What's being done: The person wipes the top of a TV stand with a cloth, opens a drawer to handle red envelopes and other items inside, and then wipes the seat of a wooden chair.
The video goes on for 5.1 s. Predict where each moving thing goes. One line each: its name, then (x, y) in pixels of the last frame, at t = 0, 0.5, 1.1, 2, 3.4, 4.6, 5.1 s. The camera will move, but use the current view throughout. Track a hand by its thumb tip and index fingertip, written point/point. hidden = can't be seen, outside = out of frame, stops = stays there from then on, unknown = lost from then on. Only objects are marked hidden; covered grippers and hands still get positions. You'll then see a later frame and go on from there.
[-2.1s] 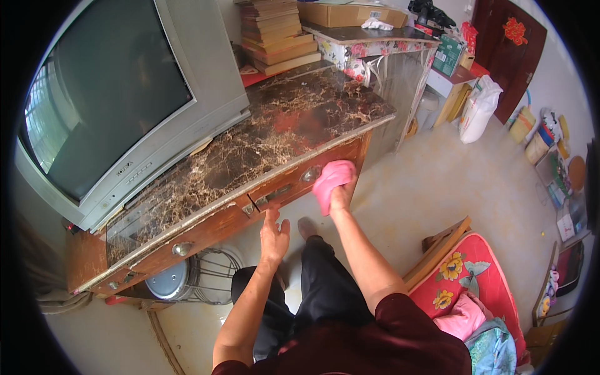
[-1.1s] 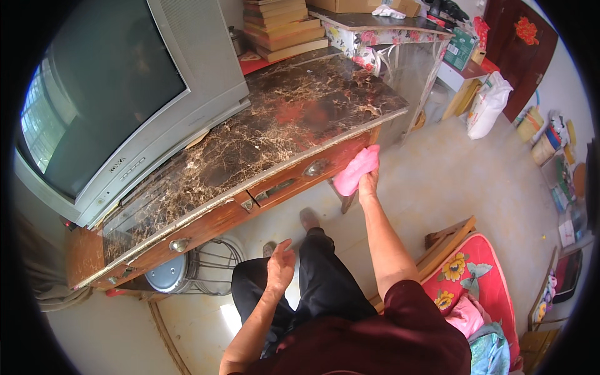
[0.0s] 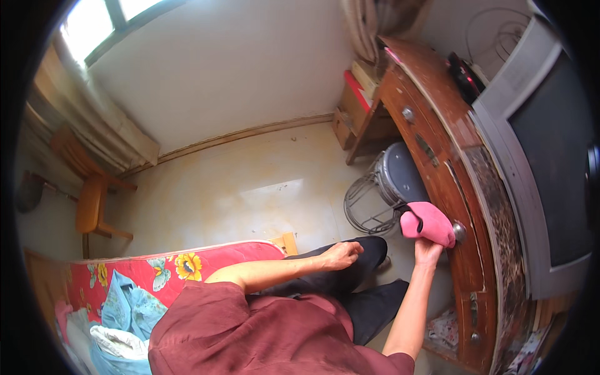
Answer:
pink and dark gray cleaning cloth: (427, 223) (338, 209) (378, 207) (391, 119) (200, 102) (82, 202) (67, 218)
left hand: (355, 255)/(360, 249) (317, 195)/(331, 193) (370, 203)/(372, 200) (367, 104)/(369, 104) (167, 111)/(180, 114) (84, 223)/(84, 226) (60, 240)/(59, 242)
right hand: (445, 227)/(436, 214) (358, 197)/(341, 192) (369, 218)/(372, 208) (378, 185)/(371, 187) (203, 81)/(208, 99) (71, 191)/(80, 202) (72, 191)/(77, 194)

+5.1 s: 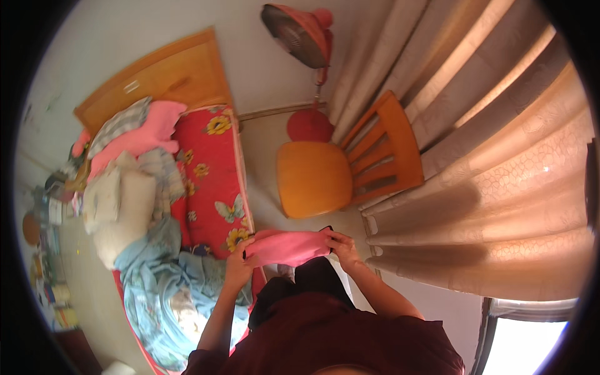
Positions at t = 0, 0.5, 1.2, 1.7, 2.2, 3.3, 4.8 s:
pink and dark gray cleaning cloth: (289, 248) (304, 196) (320, 175) (305, 184) (306, 183) (294, 167) (290, 171)
left hand: (257, 254)/(254, 239) (269, 188)/(270, 183) (299, 157)/(304, 157) (282, 171)/(283, 172) (284, 187)/(295, 184) (278, 169)/(289, 162) (279, 168)/(283, 169)
right hand: (325, 240)/(323, 232) (329, 219)/(336, 209) (320, 217)/(323, 216) (297, 219)/(302, 217) (289, 198)/(301, 192) (280, 180)/(289, 170) (280, 182)/(286, 174)

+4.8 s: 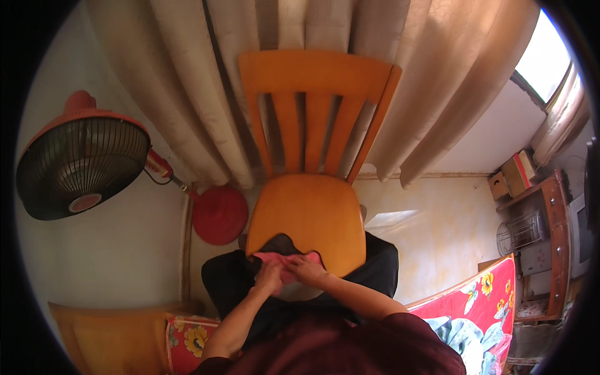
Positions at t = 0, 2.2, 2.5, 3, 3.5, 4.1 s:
pink and dark gray cleaning cloth: (286, 258) (342, 122) (331, 147) (321, 188) (250, 207) (261, 191)
left hand: (278, 273)/(281, 267) (335, 138)/(340, 126) (334, 153)/(334, 148) (317, 198)/(311, 192) (241, 211)/(239, 211) (262, 190)/(262, 192)
right hand: (298, 275)/(288, 264) (363, 146)/(359, 125) (350, 166)/(347, 147) (322, 214)/(324, 196) (291, 238)/(285, 220) (294, 236)/(292, 218)

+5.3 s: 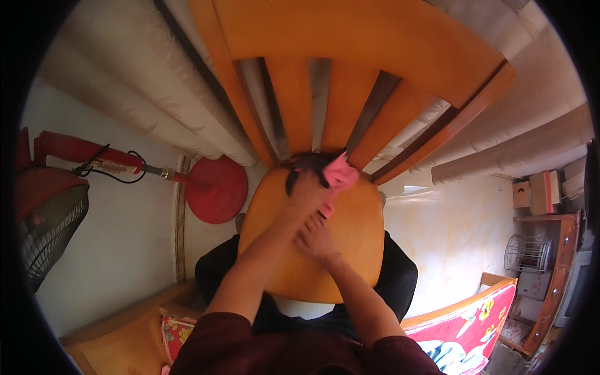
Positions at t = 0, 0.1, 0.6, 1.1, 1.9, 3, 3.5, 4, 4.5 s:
pink and dark gray cleaning cloth: (325, 175) (304, 173) (282, 249) (333, 258) (285, 265) (369, 255) (355, 209) (324, 268) (229, 318)
left hand: (330, 190)/(328, 183) (293, 193)/(290, 190) (296, 281)/(294, 275) (318, 289)/(326, 283) (284, 278)/(285, 266) (314, 283)/(327, 259) (312, 282)/(324, 261) (278, 281)/(281, 275) (197, 329)/(199, 302)
right hand: (295, 240)/(295, 218) (296, 234)/(298, 213) (325, 282)/(321, 266) (336, 289)/(334, 277) (301, 300)/(296, 289) (367, 261)/(372, 257) (329, 235)/(331, 222) (296, 295)/(297, 288) (223, 293)/(218, 275)

